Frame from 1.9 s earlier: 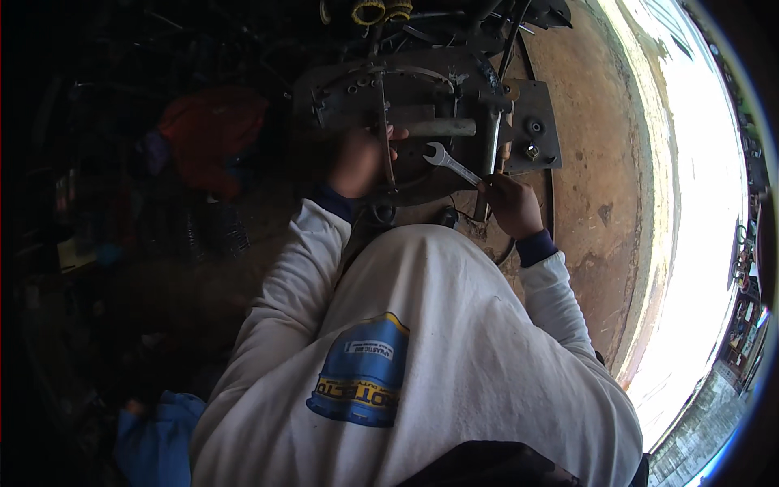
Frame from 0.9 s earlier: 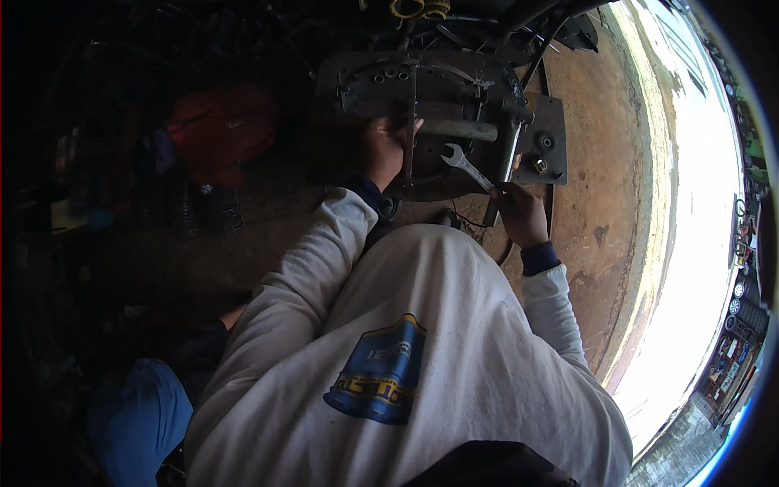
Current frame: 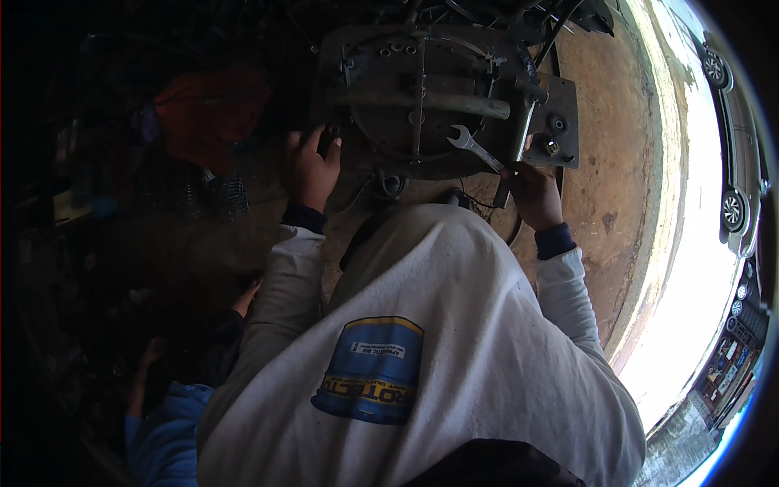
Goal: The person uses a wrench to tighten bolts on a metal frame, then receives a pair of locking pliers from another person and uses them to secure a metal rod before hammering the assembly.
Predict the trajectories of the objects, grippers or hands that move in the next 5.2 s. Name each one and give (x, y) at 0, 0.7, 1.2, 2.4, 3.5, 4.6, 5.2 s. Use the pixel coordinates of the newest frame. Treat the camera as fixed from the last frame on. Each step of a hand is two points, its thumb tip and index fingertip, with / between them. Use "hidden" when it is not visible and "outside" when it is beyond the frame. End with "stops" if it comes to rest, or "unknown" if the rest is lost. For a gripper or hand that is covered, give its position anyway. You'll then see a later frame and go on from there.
left hand: (336, 139)/(324, 128) (424, 125)/(407, 116) (397, 110)/(396, 105) (347, 97)/(343, 92) (339, 46)/(337, 40) (393, 102)/(392, 102) (395, 38)/(403, 30)

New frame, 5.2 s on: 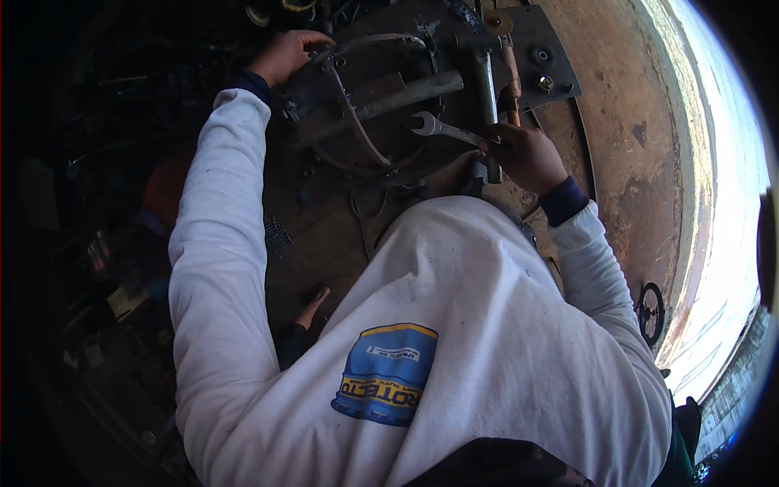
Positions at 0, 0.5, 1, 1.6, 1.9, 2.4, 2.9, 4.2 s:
small dark metal nut: hidden (316, 46) hidden hidden hidden (307, 178) (332, 152) hidden
left hand: (325, 56)/(330, 44) (315, 52)/(312, 44) (339, 140)/(334, 133) (347, 111)/(346, 113) (353, 110)/(349, 114) (311, 185)/(298, 176) (334, 156)/(326, 148) (362, 113)/(362, 122)

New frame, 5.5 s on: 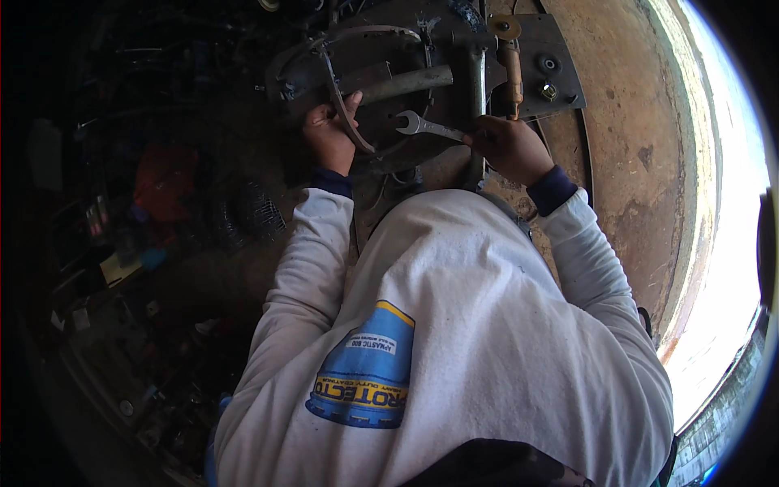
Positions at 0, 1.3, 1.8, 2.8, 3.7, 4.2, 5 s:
silver open-end wrench: (439, 130) (440, 130) (440, 129) (455, 117) (444, 119) (447, 121) (480, 106)
left hand: (357, 96)/(355, 101) (359, 99)/(360, 103) (362, 97)/(359, 104) (356, 100)/(358, 104) (340, 102)/(347, 102) (338, 105)/(341, 104) (354, 98)/(353, 99)
right hand: (468, 138)/(471, 133) (469, 137)/(475, 132) (470, 136)/(473, 133) (483, 134)/(489, 130) (471, 136)/(474, 131) (476, 139)/(479, 133) (503, 129)/(508, 121)

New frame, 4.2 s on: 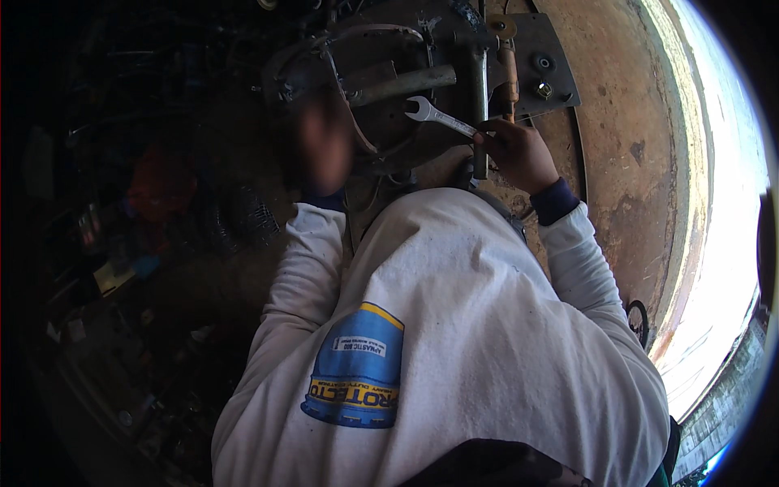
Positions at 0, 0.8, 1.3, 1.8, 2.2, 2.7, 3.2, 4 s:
silver open-end wrench: (449, 121) (481, 105) (485, 113) (485, 110) (481, 111) (475, 112) (479, 114) hidden
left hand: (338, 105)/(341, 104) (355, 98)/(354, 99) (343, 96)/(343, 96) (352, 99)/(344, 98) (358, 98)/(353, 95) stops
right hand: (478, 138)/(480, 132) (505, 128)/(508, 121) (510, 134)/(514, 128) (510, 132)/(514, 126) unknown

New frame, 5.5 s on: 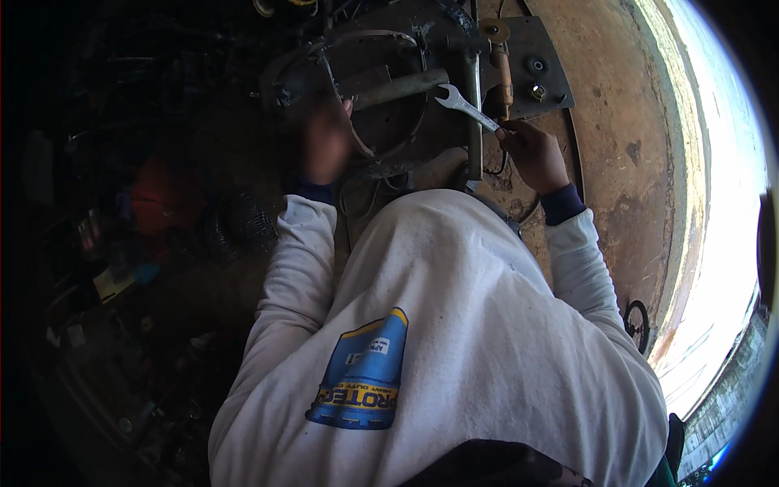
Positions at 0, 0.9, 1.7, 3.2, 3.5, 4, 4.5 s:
silver open-end wrench: (473, 112) (480, 109) (483, 113) (388, 75) (387, 76) (395, 104) (401, 130)
left hand: (348, 101)/(349, 118) (352, 100)/(352, 115) (351, 105)/(351, 111) (340, 114)/(341, 99) (340, 115)/(342, 100) stops
right hand: (499, 133)/(503, 127) (502, 133)/(506, 128) (507, 136)/(510, 128) (425, 62)/(428, 54) (420, 63)/(429, 50) (424, 115)/(420, 110) (424, 161)/(426, 139)

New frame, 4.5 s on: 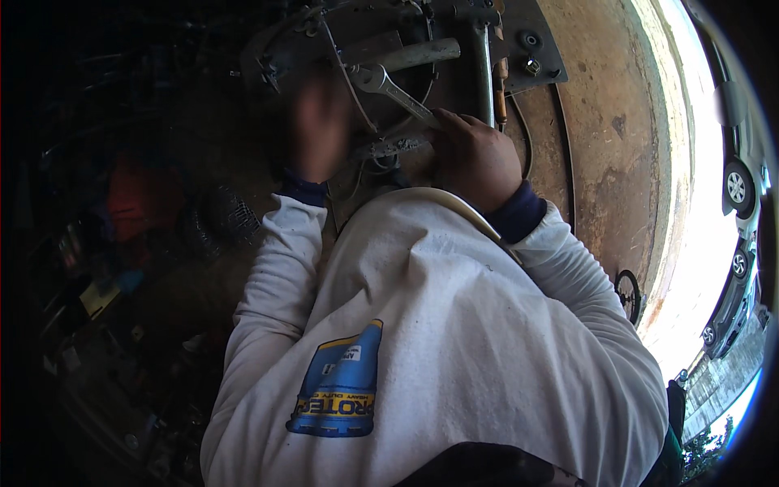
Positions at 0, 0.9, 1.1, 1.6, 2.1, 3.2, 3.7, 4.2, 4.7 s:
silver open-end wrench: (407, 101) (396, 59) (392, 57) (398, 64) (398, 55) (403, 54) (399, 63) (427, 80) (403, 42)
left hand: (337, 93)/(336, 76) (343, 97)/(337, 74) (344, 97)/(339, 73) (350, 95)/(345, 75) (349, 97)/(344, 73) stops
right hand: (434, 135)/(434, 111) (441, 34)/(421, 21) (441, 36)/(423, 24) (434, 62)/(432, 41) (440, 39)/(416, 21) (431, 43)/(428, 28) (426, 75)/(428, 58) (456, 110)/(456, 82) (447, 39)/(436, 24)

